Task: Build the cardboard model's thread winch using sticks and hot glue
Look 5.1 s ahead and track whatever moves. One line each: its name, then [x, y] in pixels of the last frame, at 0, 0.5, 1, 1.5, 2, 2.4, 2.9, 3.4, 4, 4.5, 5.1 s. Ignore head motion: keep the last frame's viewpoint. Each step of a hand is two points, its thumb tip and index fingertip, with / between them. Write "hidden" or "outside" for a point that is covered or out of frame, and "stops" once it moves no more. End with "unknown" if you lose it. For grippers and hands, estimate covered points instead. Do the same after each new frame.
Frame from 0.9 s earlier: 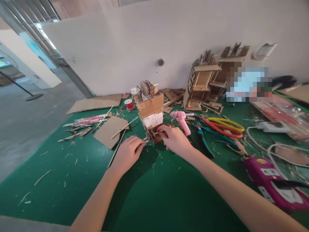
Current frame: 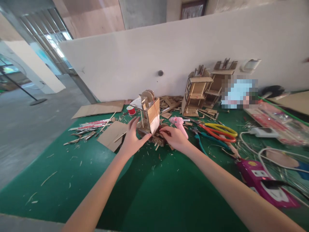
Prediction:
pink hot glue gun: [178, 123] [178, 123] [178, 123] [178, 123] [178, 123] [178, 123] [178, 123] [178, 123] [183, 118] [183, 144] [178, 146]
left hand: [149, 134]/[141, 119] [149, 134]/[146, 122] [150, 135]/[147, 124] [152, 135]/[146, 126] [154, 142]/[143, 123] [154, 140]/[141, 122] [154, 142]/[142, 124] [150, 141]/[141, 123] [145, 138]/[141, 121] [143, 148]/[143, 141] [150, 151]/[148, 157]
right hand: [162, 133]/[158, 133] [161, 133]/[157, 132] [161, 133]/[158, 133] [163, 131]/[159, 132] [150, 123]/[155, 97] [149, 124]/[154, 98] [150, 125]/[154, 97] [187, 129]/[198, 115] [181, 127]/[183, 123] [180, 150]/[185, 159] [176, 152]/[183, 159]

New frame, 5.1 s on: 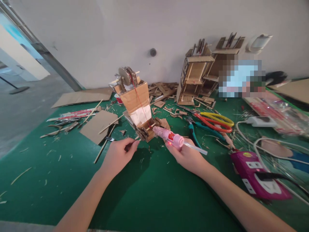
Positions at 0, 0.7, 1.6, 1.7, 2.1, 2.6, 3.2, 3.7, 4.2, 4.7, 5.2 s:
left hand: [139, 143]/[137, 149] [139, 144]/[138, 147] [139, 143]/[136, 148] [139, 143]/[136, 148] [138, 143]/[136, 148] [137, 143]/[135, 148] [137, 142]/[134, 146] [136, 142]/[134, 145] [136, 141]/[134, 144] stops
right hand: [167, 144]/[175, 151] [168, 144]/[173, 150] [168, 145]/[175, 151] [168, 145]/[175, 152] [168, 145]/[174, 151] [168, 145]/[175, 152] [168, 145]/[173, 151] [168, 145]/[169, 149] [169, 143]/[173, 150] [169, 141]/[172, 149] [169, 141]/[170, 147]

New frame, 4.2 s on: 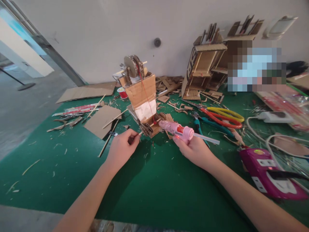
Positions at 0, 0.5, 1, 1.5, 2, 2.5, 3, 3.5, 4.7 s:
pink hot glue gun: [178, 130] [178, 130] [179, 130] [179, 128] [179, 124] stops
right hand: [173, 138]/[178, 146] [174, 136]/[176, 144] [174, 136]/[174, 143] [174, 134]/[179, 142] [175, 130]/[186, 142] stops

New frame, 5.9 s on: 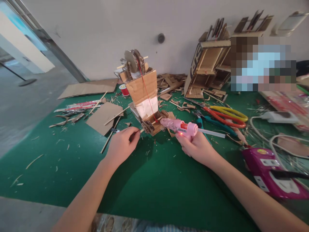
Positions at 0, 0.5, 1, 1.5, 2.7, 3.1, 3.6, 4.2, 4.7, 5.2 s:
pink hot glue gun: [180, 127] [179, 130] [180, 131] [178, 133] [177, 134] [194, 109] [179, 105] [178, 100] [179, 103] [179, 103]
right hand: [176, 134]/[183, 141] [175, 138]/[180, 146] [175, 138]/[173, 142] [174, 140]/[172, 143] [174, 141]/[179, 147] [190, 114]/[190, 118] [178, 110]/[179, 111] [178, 102]/[181, 103] [159, 136]/[156, 129] [165, 123]/[161, 119]

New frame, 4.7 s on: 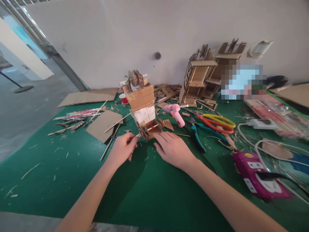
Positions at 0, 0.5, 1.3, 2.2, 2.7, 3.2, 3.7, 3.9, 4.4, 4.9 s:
cardboard winch tower model: [142, 107] [142, 107] [140, 106] [139, 107] [141, 107] [139, 107] [140, 108] [140, 108] [134, 109] [138, 109]
left hand: [139, 137]/[137, 143] [139, 137]/[136, 145] [138, 137]/[137, 142] [147, 144]/[148, 146] [137, 124]/[134, 114] [137, 125]/[134, 116] [136, 125]/[134, 114] [138, 124]/[133, 114] [127, 119]/[124, 111] [142, 132]/[129, 116]
right hand: [157, 142]/[154, 136] [163, 130]/[159, 126] [154, 123]/[152, 126] [150, 138]/[152, 131] [157, 133]/[154, 132] [157, 133]/[153, 130] [164, 128]/[160, 123] [162, 131]/[156, 121] [157, 131]/[153, 122] [157, 130]/[154, 121]

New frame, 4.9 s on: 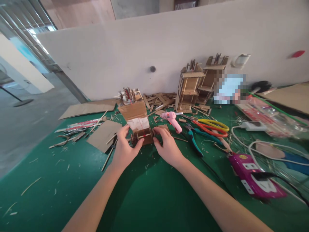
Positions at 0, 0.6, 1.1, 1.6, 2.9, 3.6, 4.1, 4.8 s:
left hand: [141, 140]/[129, 125] [143, 139]/[144, 132] stops

